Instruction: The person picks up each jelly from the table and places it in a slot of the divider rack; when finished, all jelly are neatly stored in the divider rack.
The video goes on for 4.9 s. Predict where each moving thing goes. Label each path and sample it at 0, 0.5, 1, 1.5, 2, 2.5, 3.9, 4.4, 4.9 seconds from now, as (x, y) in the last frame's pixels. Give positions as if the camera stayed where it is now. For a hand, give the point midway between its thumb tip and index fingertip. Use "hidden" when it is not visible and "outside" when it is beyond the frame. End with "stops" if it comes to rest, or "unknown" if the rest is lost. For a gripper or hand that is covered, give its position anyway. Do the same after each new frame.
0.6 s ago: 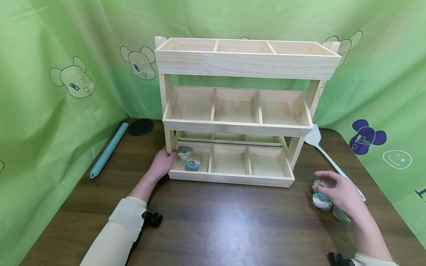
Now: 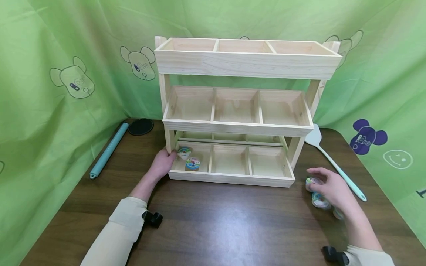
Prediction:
jelly cup with colorful lid: (312, 185) (312, 184) (315, 177) (316, 175) (305, 176) (281, 174) (246, 162) (239, 159) (234, 157)
right hand: (313, 180) (315, 183) (317, 176) (318, 175) (305, 176) (281, 175) (246, 164) (239, 159) (233, 158)

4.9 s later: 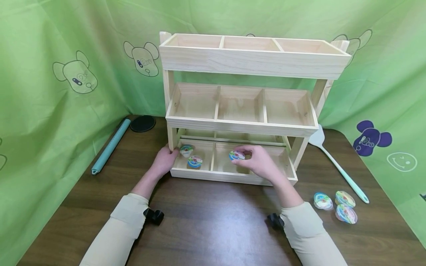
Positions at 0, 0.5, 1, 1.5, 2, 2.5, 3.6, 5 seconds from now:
jelly cup with colorful lid: (237, 156) (230, 154) (224, 153) stops
right hand: (236, 157) (230, 155) (224, 154) (221, 155) (221, 155) (222, 156) (226, 156) (278, 169)

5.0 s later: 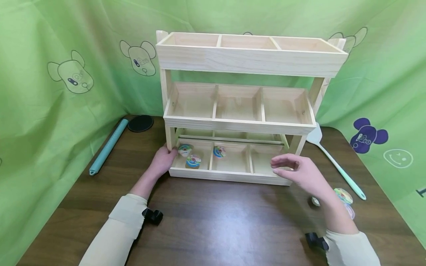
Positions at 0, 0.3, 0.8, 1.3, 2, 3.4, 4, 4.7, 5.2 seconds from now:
yellow jelly cup with colorful lid: (343, 196) (343, 196) (343, 196) (343, 196) (343, 196) (337, 188) (339, 184) (319, 167) (294, 165)
right hand: (276, 167) (294, 170) (316, 175) (337, 183) (349, 190) (339, 189) (340, 183) (322, 167) (294, 165)

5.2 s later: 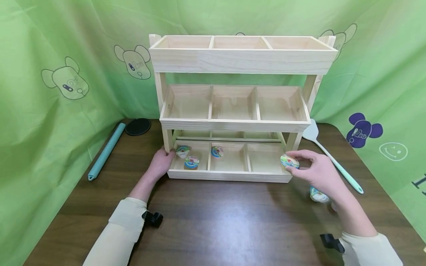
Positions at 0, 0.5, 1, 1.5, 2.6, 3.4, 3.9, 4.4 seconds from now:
yellow jelly cup with colorful lid: (290, 162) (266, 161) (251, 160) (245, 159) (232, 160) (228, 161) stops
right hand: (290, 162) (267, 162) (253, 160) (246, 160) (233, 162) (230, 162) (240, 155) (264, 159)

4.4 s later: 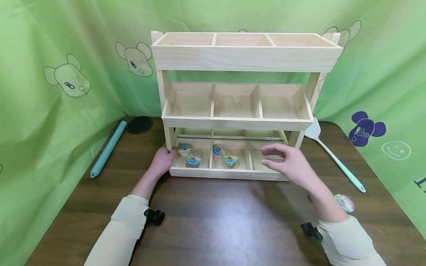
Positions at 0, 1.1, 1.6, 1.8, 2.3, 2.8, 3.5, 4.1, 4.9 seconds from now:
jelly cup with blue-green lid: (321, 193) (321, 193) (321, 193) (321, 192) (313, 187) (313, 183) (312, 178) (300, 169) (274, 156)
right hand: (266, 158) (317, 180) (320, 188) (320, 190) (314, 189) (313, 186) (313, 179) (301, 170) (275, 157)

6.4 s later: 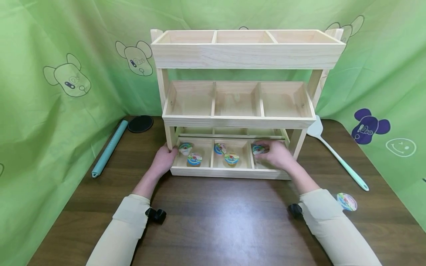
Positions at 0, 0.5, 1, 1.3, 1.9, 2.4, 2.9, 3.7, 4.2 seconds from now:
right hand: (259, 150) (257, 151) (261, 151) (267, 153) (285, 159) (303, 164) (322, 173) (339, 183) (346, 189)

